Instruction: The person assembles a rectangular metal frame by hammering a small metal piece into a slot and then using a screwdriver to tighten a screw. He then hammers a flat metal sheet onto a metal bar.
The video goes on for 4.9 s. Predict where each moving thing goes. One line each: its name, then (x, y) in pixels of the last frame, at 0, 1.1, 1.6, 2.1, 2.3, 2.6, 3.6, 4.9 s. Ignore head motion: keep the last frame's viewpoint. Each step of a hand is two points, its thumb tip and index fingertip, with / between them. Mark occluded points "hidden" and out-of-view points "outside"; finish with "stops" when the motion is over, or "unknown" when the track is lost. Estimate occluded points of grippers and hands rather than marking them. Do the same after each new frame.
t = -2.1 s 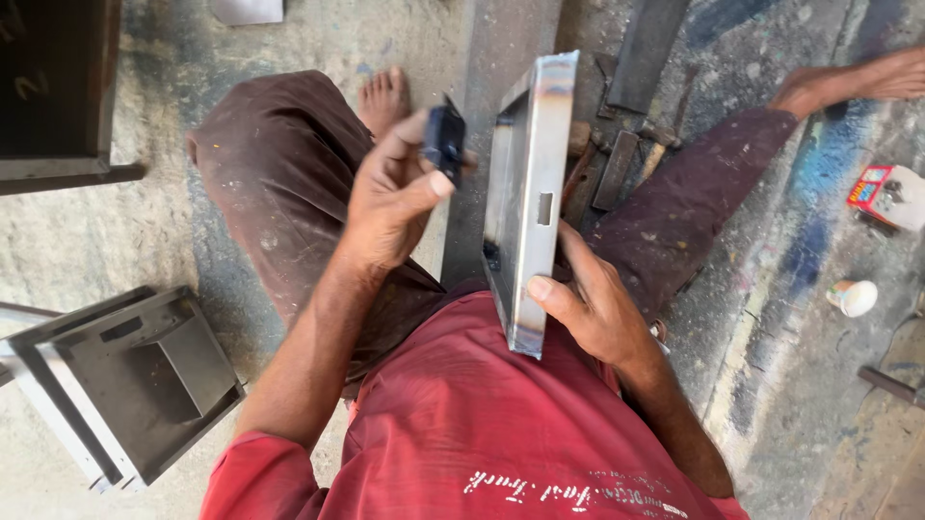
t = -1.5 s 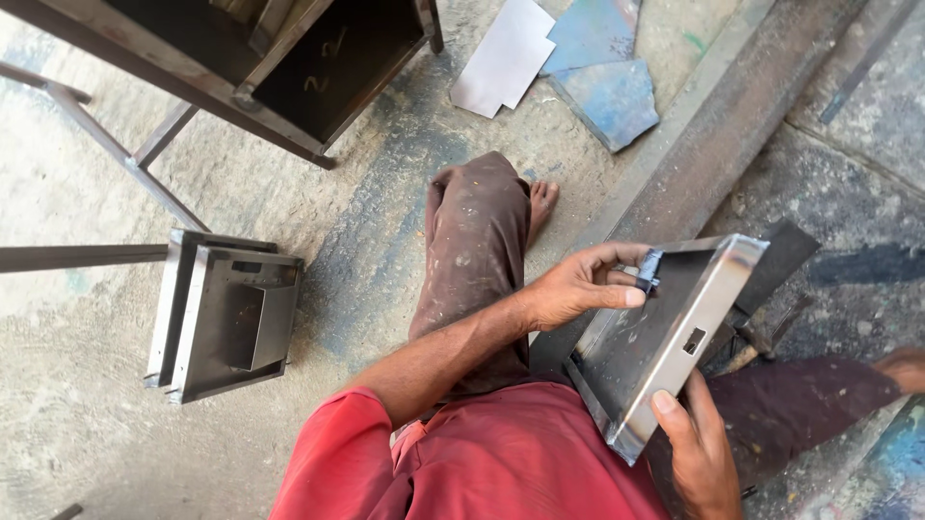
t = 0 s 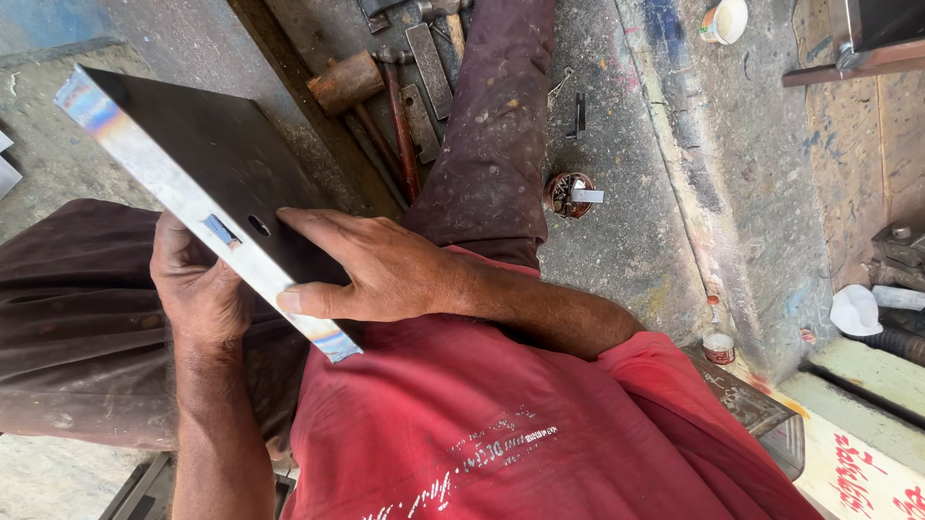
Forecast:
rectangular steel panel with slotted rim: (210, 202) (206, 212) (280, 188) (295, 184) (296, 186) (285, 189) (297, 185) (273, 89)
small dark blue lock: (220, 233) (216, 233) (308, 186) (330, 182) (332, 184) (328, 188) (308, 176) (329, 238)
left hand: (241, 243)/(213, 208) (248, 235)/(213, 205) (306, 222)/(271, 158) (320, 225)/(286, 157) (325, 228)/(290, 162) (323, 228)/(287, 164) (325, 215)/(288, 155) (86, 144)/(129, 88)
right hand: (291, 307)/(287, 208) (290, 357)/(286, 221) (333, 306)/(310, 189) (351, 305)/(330, 192) (349, 307)/(333, 189) (340, 311)/(322, 192) (353, 299)/(332, 189) unknown

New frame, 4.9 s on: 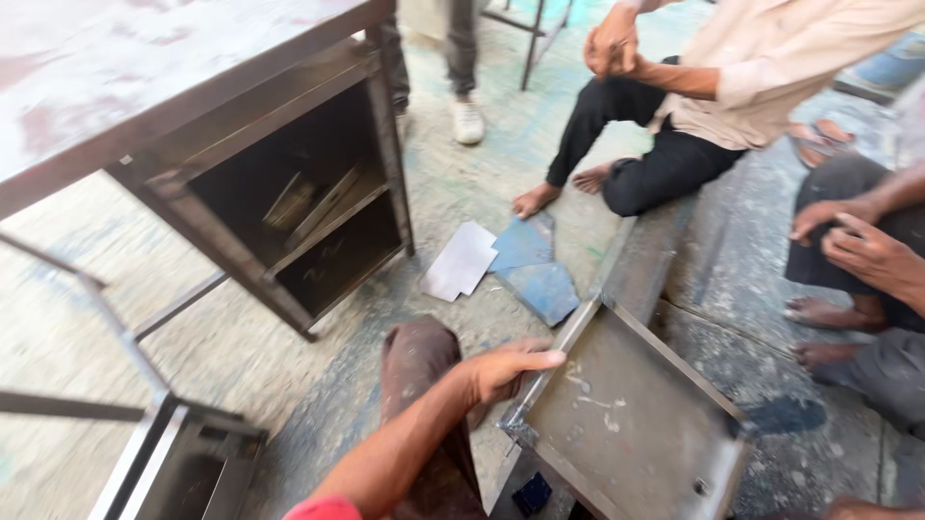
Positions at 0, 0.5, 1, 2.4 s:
rectangular steel panel with slotted rim: (632, 419) (605, 327) (610, 322) (607, 369)
ball-peen hammer with reddish handle: hidden hidden (618, 503) (649, 375)
left hand: (555, 349)/(574, 351) (574, 332)/(581, 282) (617, 308)/(621, 273) (662, 337)/(656, 338)

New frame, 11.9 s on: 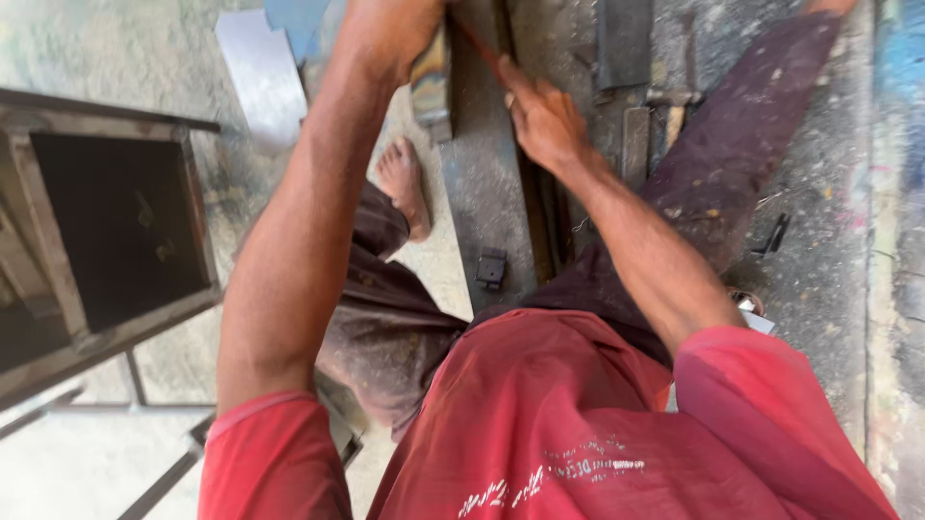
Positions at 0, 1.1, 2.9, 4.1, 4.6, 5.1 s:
rectangular steel panel with slotted rim: (431, 79) (392, 109) hidden hidden hidden hidden
ball-peen hammer with reddish handle: (484, 51) (582, 157) (592, 121) stops
narrow flat steel tool: hidden hidden (635, 46) (480, 51) (474, 50) hidden
left hand: (455, 6)/outside (306, 117)/(300, 108) unknown
right hand: (506, 91)/(500, 41) (580, 177)/(590, 154) outside (493, 41)/(512, 40) (487, 32)/(500, 29) (466, 69)/(483, 72)

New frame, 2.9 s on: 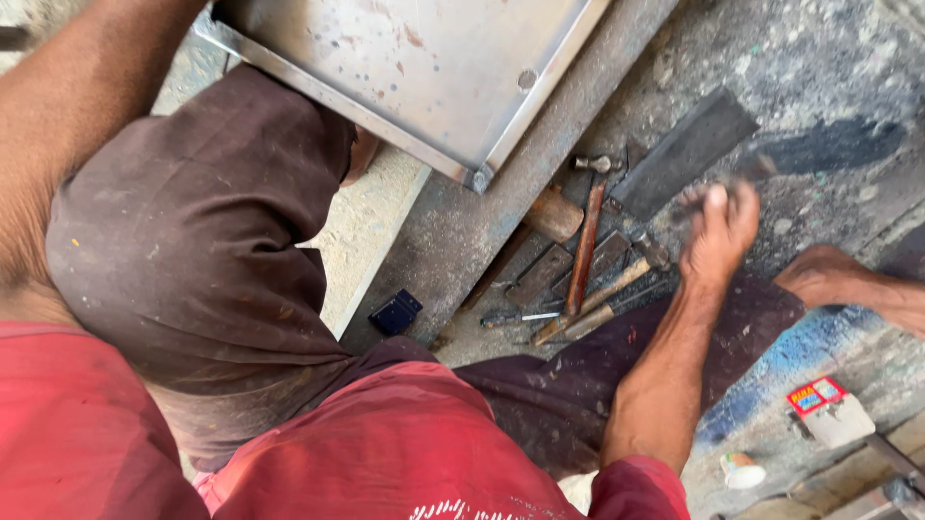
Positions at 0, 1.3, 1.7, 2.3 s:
narrow flat steel tool: (679, 214) (566, 85) (561, 79) hidden
right hand: (717, 167)/(724, 153) (587, 93)/(603, 109) (592, 78)/(605, 86) (539, 103)/(551, 119)

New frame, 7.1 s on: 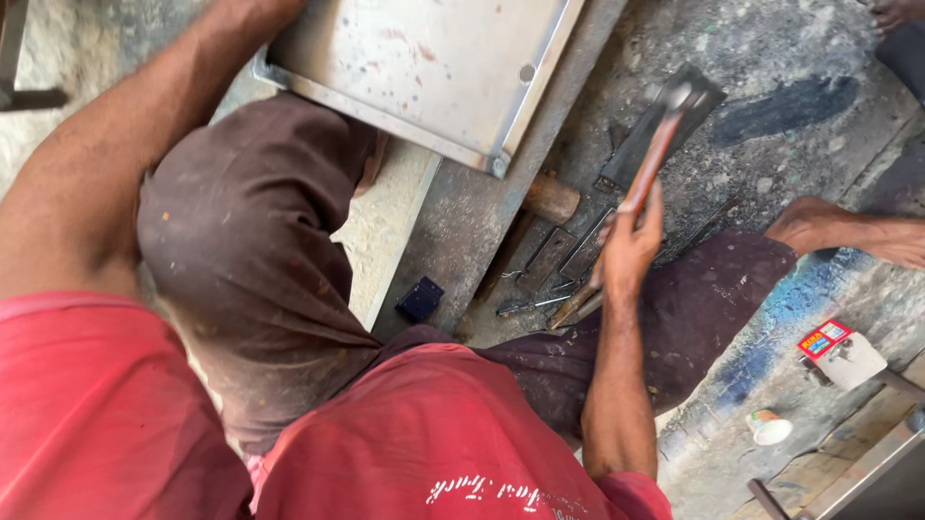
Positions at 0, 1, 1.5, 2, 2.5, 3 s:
rectangular steel panel with slotted rim: (422, 61) (604, 177) (580, 264) (565, 205) (536, 203) (480, 176)
small dark blue lock: (419, 300) (457, 246) (487, 203) (502, 199) (504, 196) (466, 177)
ball-peen hammer with reddish handle: (647, 168) (612, 215) stops
left hand: (381, 4)/outside (410, 280)/(437, 263) (480, 234)/(486, 176) (477, 252)/(513, 169) (492, 249)/(517, 174) (460, 232)/(478, 150)
right hand: (625, 197)/(662, 168) (639, 286)/(641, 270) (583, 352)/(632, 330) (454, 323)/(520, 279) (437, 318)/(511, 272) (418, 304)/(494, 261)

